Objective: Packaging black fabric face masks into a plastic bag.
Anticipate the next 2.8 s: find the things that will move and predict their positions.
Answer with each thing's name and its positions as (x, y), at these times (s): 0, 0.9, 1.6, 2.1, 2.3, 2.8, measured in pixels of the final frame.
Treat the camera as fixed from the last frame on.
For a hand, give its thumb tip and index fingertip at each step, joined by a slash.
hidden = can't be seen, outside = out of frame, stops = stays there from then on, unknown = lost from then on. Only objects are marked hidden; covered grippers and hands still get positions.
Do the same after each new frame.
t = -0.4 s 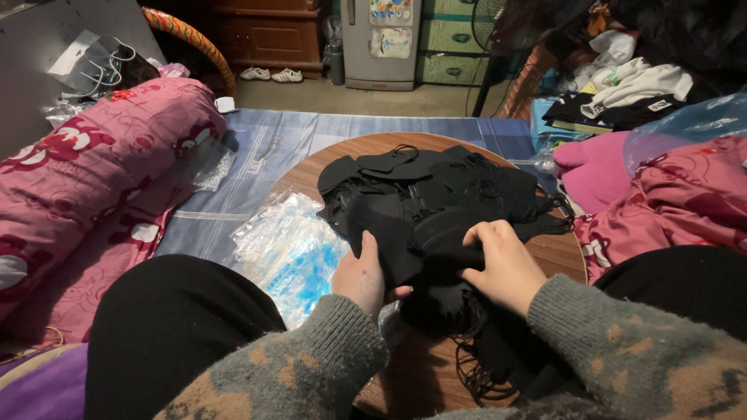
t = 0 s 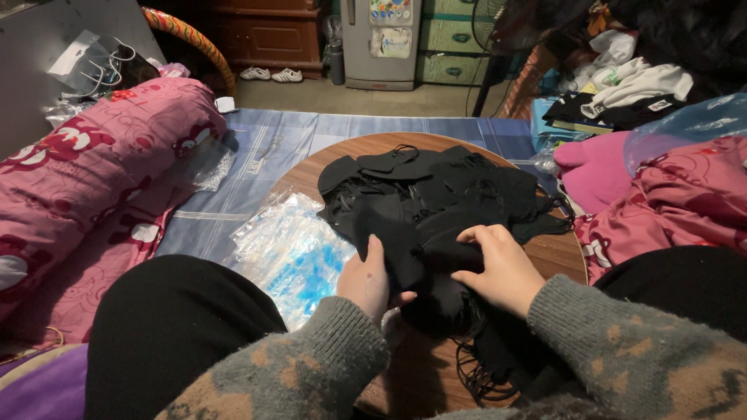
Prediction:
bunch of black fabric face masks: (389, 243) (395, 252) (402, 258) (407, 264) (412, 268) (417, 272)
left hand: (372, 233)/(377, 253) (382, 243)/(386, 262) (397, 246)/(395, 264) (402, 251)/(402, 268) (409, 255)/(408, 274) (409, 260)/(413, 279)
right hand: (460, 278)/(463, 242) (451, 282)/(453, 249) (451, 281)/(451, 252) (448, 281)/(449, 255) stops

